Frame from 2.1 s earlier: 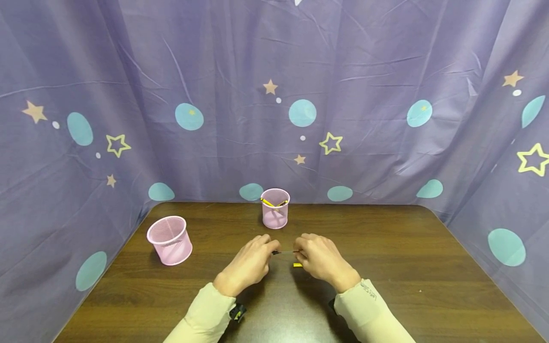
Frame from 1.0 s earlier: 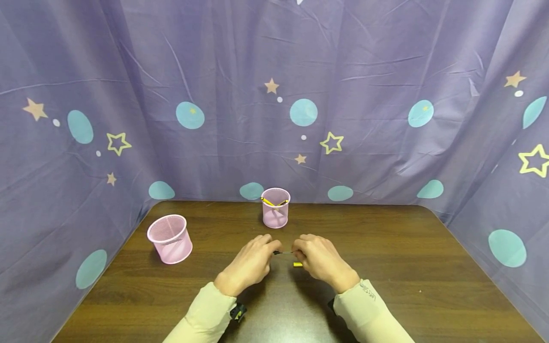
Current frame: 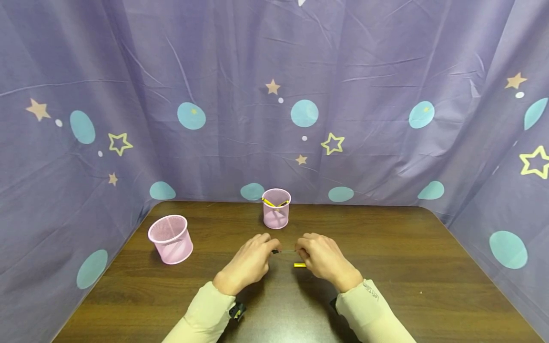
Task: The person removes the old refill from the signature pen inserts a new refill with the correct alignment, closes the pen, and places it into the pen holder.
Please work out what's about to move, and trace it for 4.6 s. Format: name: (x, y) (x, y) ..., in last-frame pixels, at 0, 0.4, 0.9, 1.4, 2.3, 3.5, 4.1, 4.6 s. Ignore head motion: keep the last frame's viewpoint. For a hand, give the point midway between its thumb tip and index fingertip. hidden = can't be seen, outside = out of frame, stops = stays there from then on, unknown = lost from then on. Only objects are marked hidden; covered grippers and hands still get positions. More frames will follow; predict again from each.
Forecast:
black pen tip section: (275, 252) (274, 251) (273, 251) (271, 249) (273, 252) (275, 255) (273, 257) (256, 261)
left hand: (266, 253) (266, 252) (263, 251) (261, 252) (264, 253) (265, 257) (263, 257) (248, 262)
right hand: (294, 252) (297, 252) (299, 252) (302, 252) (306, 256) (305, 257) (302, 257) (297, 250)

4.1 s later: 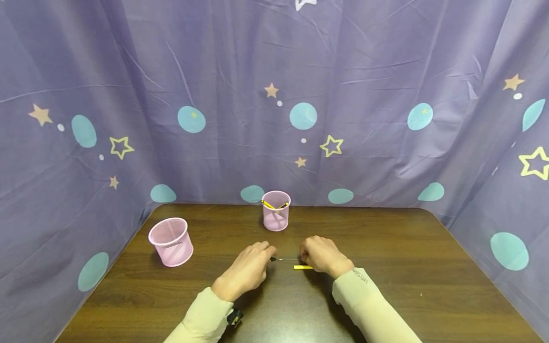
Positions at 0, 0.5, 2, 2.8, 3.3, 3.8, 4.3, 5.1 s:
black pen tip section: (273, 259) (255, 263) (214, 267) (202, 267) (193, 268) hidden hidden hidden
thin pen refill: (297, 259) hidden hidden hidden (295, 245) stops
left hand: (262, 260) (247, 264) (206, 268) (194, 269) (184, 271) (177, 273) (173, 271) (169, 272)
right hand: (302, 259) (296, 253) (243, 231) (198, 228) (175, 233) (170, 251) (170, 253) (174, 257)

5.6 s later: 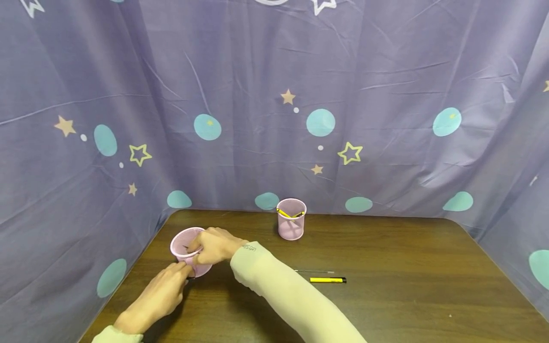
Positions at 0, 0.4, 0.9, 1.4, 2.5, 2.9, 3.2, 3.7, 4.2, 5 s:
black pen tip section: (189, 278) (192, 278) (197, 277) (201, 276) (214, 269) (221, 266) (227, 264) (239, 262) (248, 262) (259, 265)
thin pen refill: (186, 248) (190, 240) (200, 233) (214, 227) (243, 230) (250, 234) (256, 237) (266, 244) (281, 250) (293, 259)
left hand: (183, 280) (185, 280) (189, 279) (193, 279) (208, 269) (215, 267) (221, 265) (233, 262) (243, 263) (253, 266)
right hand: (182, 257) (185, 241) (191, 228) (206, 221) (238, 233) (246, 237) (254, 241) (263, 247) (279, 253) (290, 261)

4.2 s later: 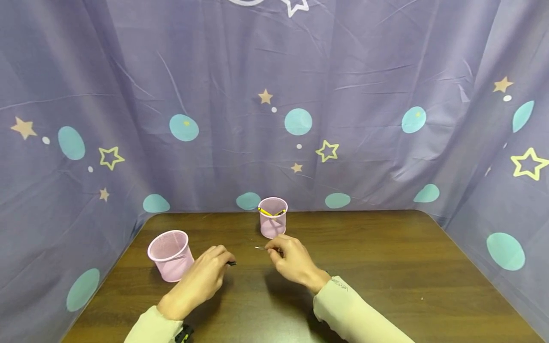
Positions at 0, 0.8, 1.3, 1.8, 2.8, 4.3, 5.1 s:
black pen tip section: (231, 263) (241, 265) (249, 265) (256, 267) (261, 268) (268, 272) (268, 273)
thin pen refill: (263, 249) (275, 257) (276, 261) (275, 266) (275, 268) (275, 273) (275, 273)
left hand: (225, 264) (235, 266) (242, 266) (250, 267) (255, 269) (262, 273) (262, 275)
right hand: (261, 251) (272, 259) (275, 262) (274, 266) (273, 269) (270, 274) (271, 276)

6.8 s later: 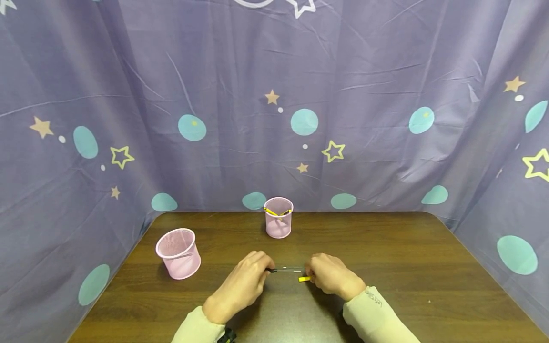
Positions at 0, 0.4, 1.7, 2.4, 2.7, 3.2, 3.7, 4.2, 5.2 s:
yellow pen barrel: (306, 278) (305, 277) (301, 265) (296, 268) (292, 268) stops
right hand: (308, 279) (308, 276) (303, 266) (297, 268) (294, 269) (290, 271) stops

